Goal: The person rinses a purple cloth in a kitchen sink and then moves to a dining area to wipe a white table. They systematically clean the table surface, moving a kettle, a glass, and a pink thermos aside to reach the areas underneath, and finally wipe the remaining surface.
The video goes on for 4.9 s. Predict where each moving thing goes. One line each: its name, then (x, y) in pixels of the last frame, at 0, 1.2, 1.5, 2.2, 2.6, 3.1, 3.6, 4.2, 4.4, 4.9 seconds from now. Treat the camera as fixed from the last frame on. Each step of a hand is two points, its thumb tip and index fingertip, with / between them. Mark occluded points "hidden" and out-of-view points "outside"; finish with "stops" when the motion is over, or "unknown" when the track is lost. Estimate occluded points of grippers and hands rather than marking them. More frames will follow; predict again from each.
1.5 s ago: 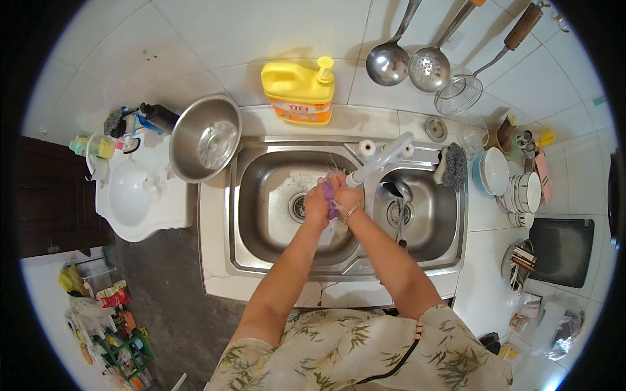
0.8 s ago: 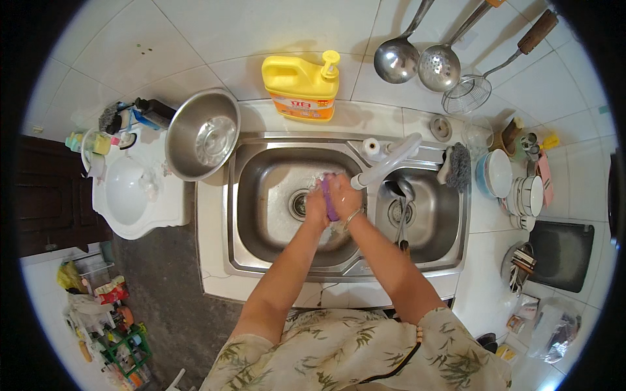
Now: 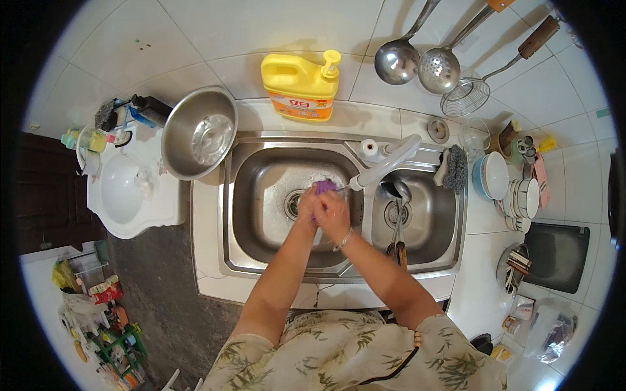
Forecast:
purple cloth: (324, 190) (317, 187) (314, 184) (332, 202) (327, 195) (330, 179) (336, 160) (263, 173) (267, 179) (332, 252)
left hand: (315, 183)/(324, 186) (317, 176)/(325, 169) (308, 184)/(318, 182) (318, 180)/(333, 181) (309, 179)/(318, 179) (303, 177)/(305, 171) (326, 165)/(330, 151) (246, 186)/(247, 181) (256, 195)/(255, 191) (334, 246)/(337, 246)
right hand: (316, 195)/(318, 197) (308, 200)/(312, 195) (307, 198)/(311, 195) (332, 170)/(339, 180) (340, 173)/(341, 176) (363, 174)/(365, 159) (377, 195)/(377, 190) (353, 202)/(350, 199) (349, 201)/(345, 198) (378, 198)/(372, 195)

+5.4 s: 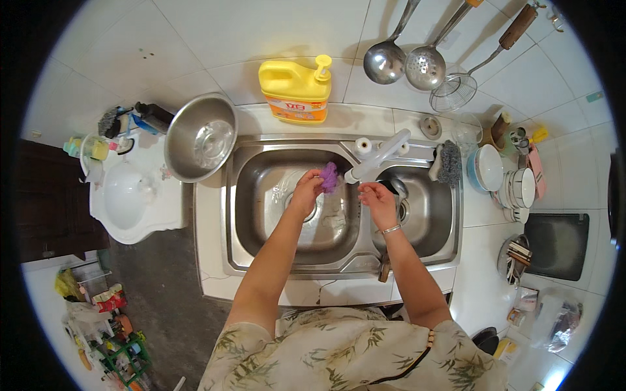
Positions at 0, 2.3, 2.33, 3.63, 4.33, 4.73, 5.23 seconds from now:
purple cloth: (329, 178) (321, 187) (319, 188) (329, 201) (319, 184) (329, 197) (325, 188)
left hand: (322, 178)/(324, 172) (310, 181)/(320, 186) (311, 181)/(322, 186) (320, 183)/(326, 185) (299, 172)/(303, 168) (314, 183)/(328, 181) (305, 180)/(314, 176)
right hand: (366, 187)/(361, 186) (306, 194)/(313, 195) (308, 193)/(315, 194) (330, 172)/(333, 176) (336, 183)/(334, 174) (323, 184)/(330, 183) (331, 187)/(331, 187)

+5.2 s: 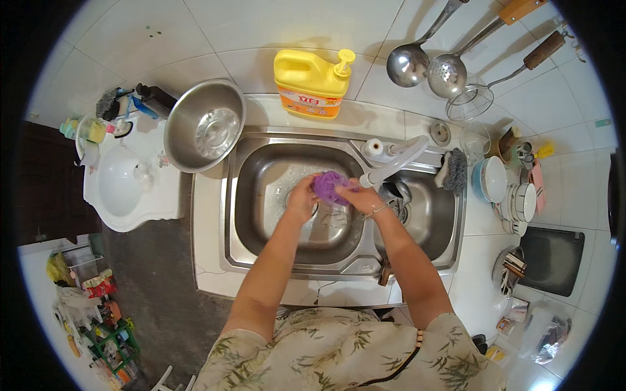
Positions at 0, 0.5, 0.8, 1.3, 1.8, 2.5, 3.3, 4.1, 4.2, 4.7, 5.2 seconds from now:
purple cloth: (330, 187) (335, 178) (338, 182) (338, 198) (328, 196) (332, 195) (288, 214) (278, 221) (281, 222) stops
crumpled white tissue: (337, 221) (337, 221) (337, 221) hidden hidden hidden (324, 225) hidden hidden hidden hidden
left hand: (309, 177)/(318, 174) (321, 177)/(328, 166) (313, 176)/(325, 169) (324, 179)/(328, 184) (328, 194)/(334, 194) (331, 191)/(339, 189) (295, 222)/(292, 213) (285, 225)/(285, 219) (287, 225)/(287, 221) (283, 229)/(282, 224) (288, 231)/(287, 224)
right hand: (337, 187)/(336, 186) (331, 195)/(333, 180) (330, 198)/(330, 186) (342, 198)/(345, 183) (340, 211)/(340, 204) (371, 151)/(373, 138) (327, 218)/(328, 217) (336, 176)/(336, 188) (340, 171)/(339, 190) (333, 181)/(331, 187) (334, 176)/(334, 193)

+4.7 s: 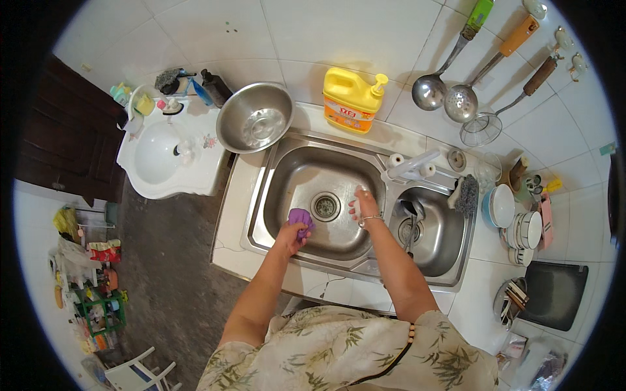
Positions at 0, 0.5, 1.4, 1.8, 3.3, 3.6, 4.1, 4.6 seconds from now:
purple cloth: (300, 221) (305, 221) (295, 218) (299, 223) (296, 193) (297, 189) (326, 204) (324, 194)
crumpled white tissue: hidden hidden (357, 194) (342, 193) (352, 73) stops
left hand: (305, 225)/(305, 221) (310, 226)/(310, 220) (300, 225)/(300, 219) (303, 231)/(304, 223) (299, 202)/(300, 194) (298, 200)/(300, 194) (325, 215)/(326, 204) (322, 206)/(319, 201)
right hand: (358, 189)/(355, 195) (359, 184)/(357, 199) (367, 186)/(356, 177) (345, 192)/(342, 193) (348, 112)/(345, 95) (321, 187)/(302, 159) (332, 213)/(335, 206) (333, 224)/(325, 196)

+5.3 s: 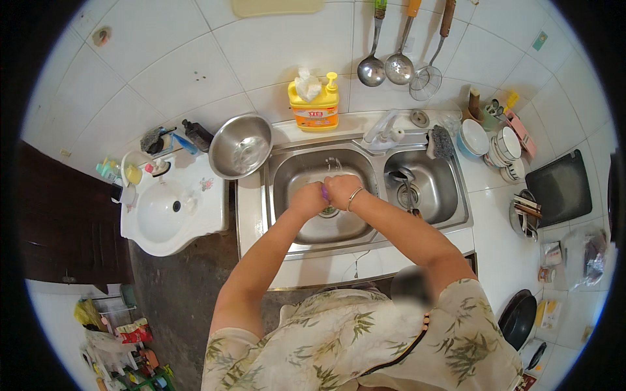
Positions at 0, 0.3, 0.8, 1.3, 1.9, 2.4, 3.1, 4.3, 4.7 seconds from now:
purple cloth: (325, 194) (324, 199) (328, 199) (311, 218) (322, 201) (320, 221) (175, 270) (102, 267) (94, 243)
left hand: (328, 201)/(323, 195) (319, 203)/(318, 198) (322, 202)/(324, 191) (304, 214)/(306, 208) (315, 212)/(313, 193) (294, 214)/(296, 209) (165, 276)/(171, 275) (94, 279)/(98, 266) (92, 259)/(95, 254)
right hand: (332, 197)/(331, 189) (325, 205)/(327, 202) (325, 209)/(327, 196) (346, 207)/(344, 194) (327, 196)/(324, 202) (330, 198)/(330, 200) (176, 236)/(174, 237) (98, 240)/(100, 244) (89, 216)/(89, 220)

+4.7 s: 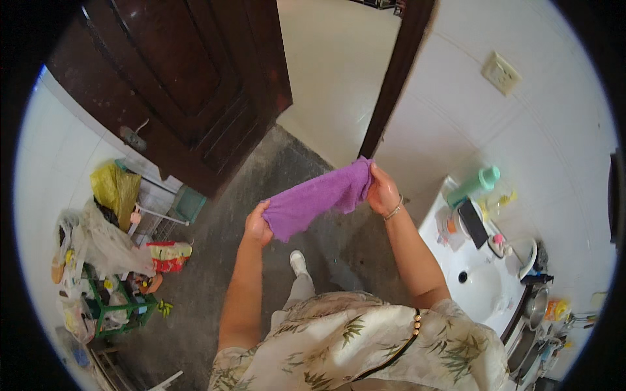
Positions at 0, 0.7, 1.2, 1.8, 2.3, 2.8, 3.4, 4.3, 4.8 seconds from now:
purple cloth: (318, 198) (308, 126) (311, 59) (374, 25) (424, 21) (432, 23) (450, 26) (457, 19) (465, 21)
left hand: (266, 200)/(278, 198) (269, 104)/(272, 107) (278, 42)/(276, 48) (347, 7)/(349, 9) (407, 11)/(410, 12) (431, 20)/(435, 21) (444, 25)/(444, 24) (455, 13)/(458, 17) (461, 18)/(461, 18)
right hand: (374, 165)/(359, 165) (349, 112)/(347, 117) (357, 54)/(360, 55) (403, 36)/(402, 37) (435, 33)/(435, 32) (442, 30)/(440, 31) (456, 26)/(455, 26) (462, 21)/(462, 22) (470, 24)/(471, 23)

